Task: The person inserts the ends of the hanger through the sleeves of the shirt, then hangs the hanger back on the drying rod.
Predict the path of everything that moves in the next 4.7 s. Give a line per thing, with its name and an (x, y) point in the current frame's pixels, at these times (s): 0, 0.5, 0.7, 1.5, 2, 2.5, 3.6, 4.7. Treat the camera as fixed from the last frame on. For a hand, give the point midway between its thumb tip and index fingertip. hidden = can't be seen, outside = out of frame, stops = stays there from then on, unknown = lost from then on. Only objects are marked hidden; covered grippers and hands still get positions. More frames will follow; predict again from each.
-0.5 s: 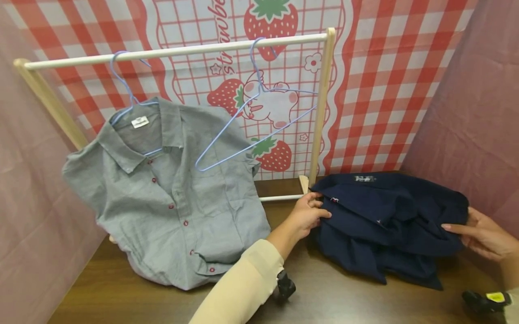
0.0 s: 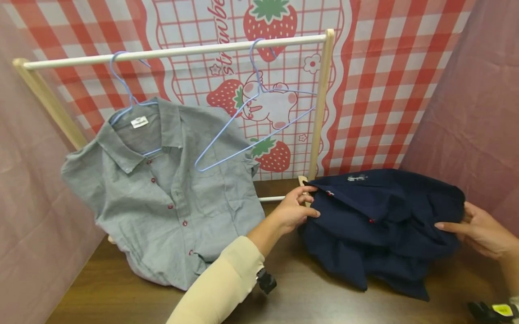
navy blue shirt: (379, 227) (355, 232) (339, 232) (305, 231) (306, 239) (304, 243) (306, 244) (302, 237)
left hand: (323, 202) (298, 202) (284, 202) (249, 209) (250, 229) (249, 239) (244, 207) (225, 196)

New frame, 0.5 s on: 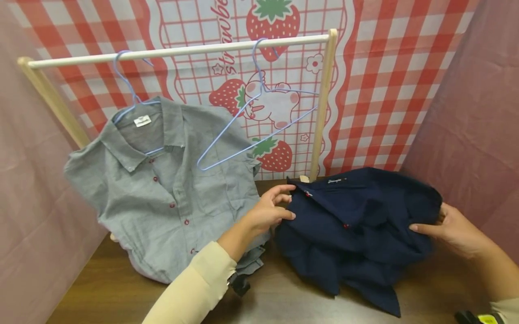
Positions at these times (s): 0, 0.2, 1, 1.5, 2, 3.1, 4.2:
navy blue shirt: (357, 232) (341, 232) (306, 231) (307, 239) (305, 243) (307, 244) (303, 237)
left hand: (300, 202) (285, 202) (251, 208) (252, 229) (250, 238) (246, 207) (227, 196)
right hand: (412, 212) (394, 213) (355, 209) (360, 217) (360, 223) (357, 200) (368, 180)

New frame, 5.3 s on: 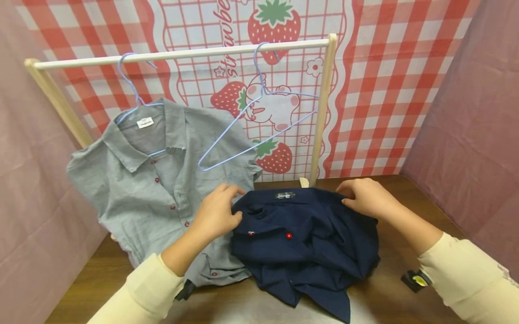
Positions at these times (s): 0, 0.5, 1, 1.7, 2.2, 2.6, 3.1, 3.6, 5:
light blue wire hanger: (263, 116) (263, 116) (263, 116) (263, 116) (265, 113) (259, 97) (241, 117) (229, 146) (272, 212)
left hand: (247, 203) (250, 186) (242, 147) (227, 128) (229, 130) (220, 120) (199, 136) (181, 165) (230, 226)
right hand: (343, 196) (344, 197) (352, 197) (355, 200) (356, 201) (356, 202) (357, 201) (357, 197) (364, 171)

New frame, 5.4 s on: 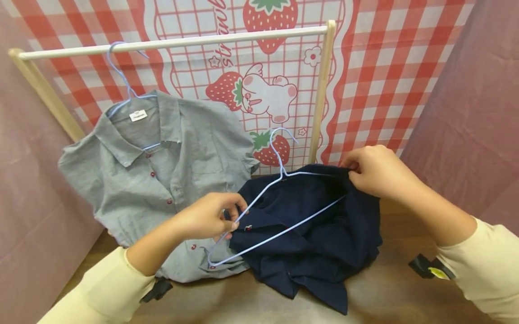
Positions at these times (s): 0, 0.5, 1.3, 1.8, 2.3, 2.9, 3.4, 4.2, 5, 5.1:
light blue wire hanger: (284, 200) (300, 193) (304, 191) (304, 193) (305, 193) (309, 194) (313, 191) (312, 190) (306, 192) (307, 190)
left hand: (247, 219) (264, 213) (260, 210) (258, 210) (261, 212) (243, 203) (233, 214) (222, 203) (267, 188) (274, 188)
right hand: (349, 170) (323, 189) (326, 166) (325, 172) (329, 171) (333, 174) (338, 173) (338, 170) (333, 174) (334, 173)

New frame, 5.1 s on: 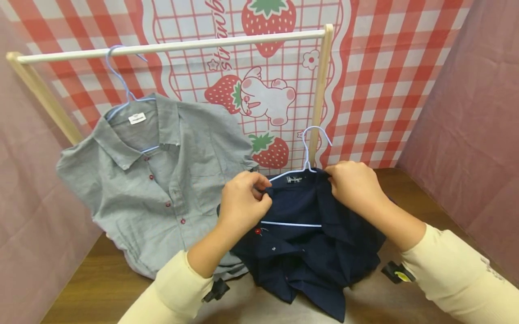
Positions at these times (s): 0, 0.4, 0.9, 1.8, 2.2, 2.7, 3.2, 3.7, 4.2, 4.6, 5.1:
navy blue shirt: (305, 238) (304, 231) (305, 229) (306, 232) (307, 233) (309, 228) (310, 228) (308, 232) (304, 235) stops
light blue wire hanger: (306, 193) (308, 183) (308, 179) (322, 192) (323, 193) (335, 188) (330, 186) (324, 188) (320, 192) (317, 194) (318, 190)
left hand: (272, 191) (304, 198) (321, 204) (231, 185) (239, 185) (234, 195) (249, 219) (256, 193) (284, 199) (303, 209) (294, 214)
right hand: (332, 176) (335, 169) (335, 163) (347, 179) (349, 180) (362, 176) (357, 175) (352, 178) (348, 181) (343, 179) (345, 177)

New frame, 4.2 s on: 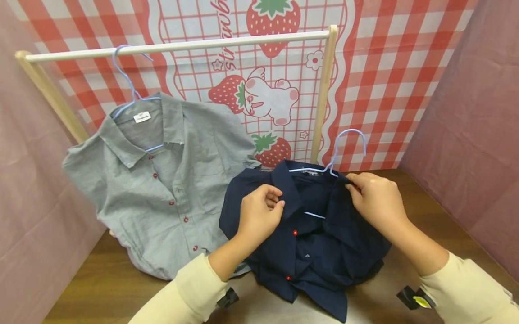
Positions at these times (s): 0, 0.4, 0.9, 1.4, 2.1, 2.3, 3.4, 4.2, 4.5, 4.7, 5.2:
light blue wire hanger: (323, 192) (320, 194) (321, 190) (324, 191) (335, 186) (330, 184) (310, 189) (296, 191) (295, 188) (293, 186) (282, 185)
left hand: (287, 198) (306, 208) (297, 213) (241, 179) (246, 210) (251, 214) (281, 178) (261, 182) (253, 190) (247, 190) (231, 192)
right hand: (351, 181) (346, 179) (348, 177) (351, 179) (362, 174) (358, 173) (337, 176) (344, 184) (343, 180) (342, 178) (339, 176)

